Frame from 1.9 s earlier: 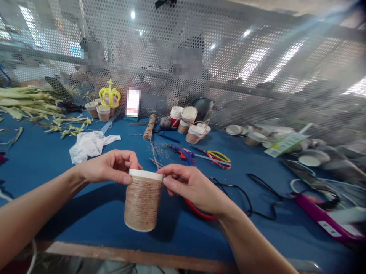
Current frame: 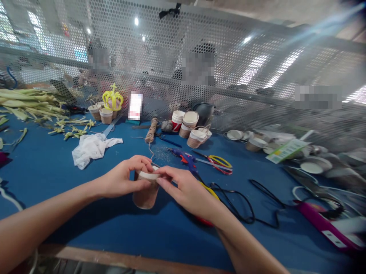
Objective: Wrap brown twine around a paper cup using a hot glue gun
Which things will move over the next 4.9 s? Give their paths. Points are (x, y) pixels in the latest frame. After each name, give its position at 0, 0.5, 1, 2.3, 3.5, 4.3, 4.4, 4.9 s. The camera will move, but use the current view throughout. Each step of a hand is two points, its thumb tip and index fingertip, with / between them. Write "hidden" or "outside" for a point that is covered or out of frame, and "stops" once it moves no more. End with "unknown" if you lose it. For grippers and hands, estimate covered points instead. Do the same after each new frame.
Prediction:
twine-wrapped paper cup: (146, 190) (148, 195) (149, 188) (161, 225) (156, 180) stops
blue hot glue gun: (187, 159) (187, 159) (187, 159) (187, 159) (197, 161) (190, 183) (190, 185) (189, 186)
brown twine strand: (153, 157) (152, 160) (152, 158) (149, 160) (145, 153) stops
left hand: (151, 184)/(153, 181) (152, 193)/(155, 184) (149, 190)/(151, 190) (161, 210)/(146, 209) (151, 175)/(144, 179) (150, 176)/(145, 180) (150, 175)/(146, 179) (149, 176)/(149, 179)
right hand: (158, 178)/(150, 177) (158, 181)/(153, 185) (156, 182)/(152, 184) (153, 171)/(144, 170) (185, 167)/(183, 173) (183, 186)/(184, 196) stops

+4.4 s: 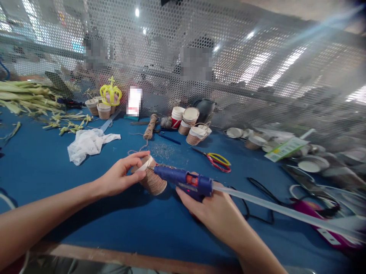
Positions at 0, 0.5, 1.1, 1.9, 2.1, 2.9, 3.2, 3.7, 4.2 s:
right hand: (182, 184)/(182, 195) (180, 185)/(180, 193) (183, 184)/(182, 194) (187, 181)/(180, 187) (185, 182)/(179, 190) (187, 182)/(181, 191) (187, 182)/(183, 191) (183, 189)/(176, 194) (185, 189)/(177, 196)

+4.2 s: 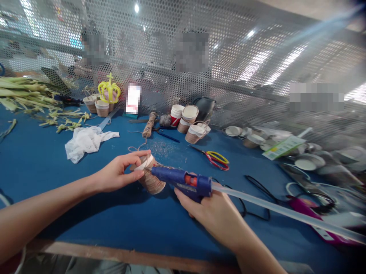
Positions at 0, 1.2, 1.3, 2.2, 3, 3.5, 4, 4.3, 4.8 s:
blue hot glue gun: (186, 183) (193, 174) (193, 172) (191, 178) (190, 180) (193, 175) (192, 170) stops
right hand: (183, 186)/(175, 194) (181, 180)/(193, 192) (182, 178)/(194, 191) (181, 186)/(188, 197) (182, 184)/(182, 193) (181, 181)/(192, 196) (181, 177)/(190, 189) (181, 176)/(199, 197) (181, 178)/(197, 194)

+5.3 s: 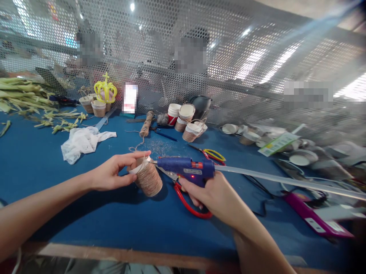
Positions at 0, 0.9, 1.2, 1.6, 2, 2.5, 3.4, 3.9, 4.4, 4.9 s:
twine-wrapped paper cup: (148, 178) (149, 177) (149, 177) (149, 177) (148, 177) (145, 177) (145, 182) (144, 183) (145, 186) (146, 193)
blue hot glue gun: (189, 169) (184, 179) (184, 179) (189, 171) (186, 166) (187, 148) (183, 154) stops
brown twine strand: (138, 145) (138, 145) (138, 145) (138, 145) (138, 145) (138, 145) (138, 146) (155, 151) (154, 152) (152, 151)
left hand: (137, 176)/(131, 179) (141, 174)/(133, 178) (142, 174)/(132, 178) (141, 174)/(132, 178) (140, 175)/(131, 177) (138, 174)/(129, 177) (138, 179)/(133, 183) (139, 174)/(134, 177) (139, 178)/(136, 180) (141, 180)/(136, 185)
right hand: (177, 178)/(195, 194) (174, 186)/(178, 194) (173, 188)/(181, 196) (178, 179)/(188, 190) (176, 173)/(190, 187) (181, 148)/(185, 158) (140, 154)/(138, 163) (162, 158)/(165, 164) (162, 161)/(165, 168) (162, 164)/(167, 169)

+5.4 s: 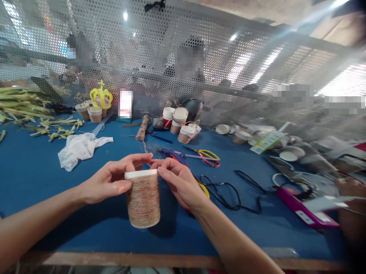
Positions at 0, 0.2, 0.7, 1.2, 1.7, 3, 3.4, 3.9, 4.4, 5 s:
twine-wrapped paper cup: (143, 199) (144, 196) (145, 197) (143, 196) (143, 195) (144, 209) (147, 236) (150, 197) (146, 184) (146, 180)
blue hot glue gun: (176, 155) (176, 155) (176, 155) (176, 155) (176, 155) (176, 155) (176, 155) (175, 156) (175, 156) (192, 149)
brown twine strand: (148, 153) (150, 154) (149, 156) (150, 156) (146, 158) (147, 163) (145, 169) (124, 158) (134, 148) (134, 148)
left hand: (135, 185)/(132, 189) (136, 181)/(134, 184) (145, 191)/(143, 186) (142, 187)/(137, 190) (141, 187)/(137, 189) (145, 194)/(138, 193) (145, 230)/(138, 231) (145, 196)/(140, 202) (141, 181)/(136, 186) (139, 175)/(133, 181)
right hand: (158, 169)/(164, 175) (160, 170)/(167, 175) (149, 177)/(157, 181) (153, 174)/(160, 180) (150, 175)/(157, 180) (152, 166)/(147, 177) (143, 167)/(139, 167) (126, 154)/(129, 159) (176, 162)/(185, 165) (178, 159)/(176, 160)

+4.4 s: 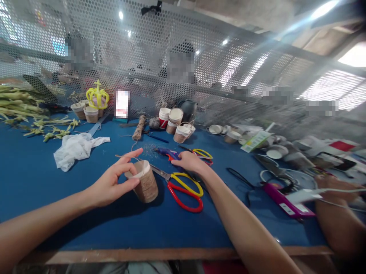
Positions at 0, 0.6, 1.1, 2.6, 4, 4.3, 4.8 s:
blue hot glue gun: (171, 155) (187, 148) (183, 171) (178, 180) (180, 178) (180, 178) (182, 174)
left hand: (139, 178)/(134, 184) (137, 173)/(131, 179) (137, 171)/(131, 176) (137, 173)/(132, 177) (137, 174)/(132, 178) stops
right hand: (172, 160)/(180, 164) (175, 157)/(172, 159) (170, 179)/(180, 192) (173, 189)/(162, 192) (170, 186)/(173, 198) (170, 187)/(168, 190) (171, 181)/(179, 190)

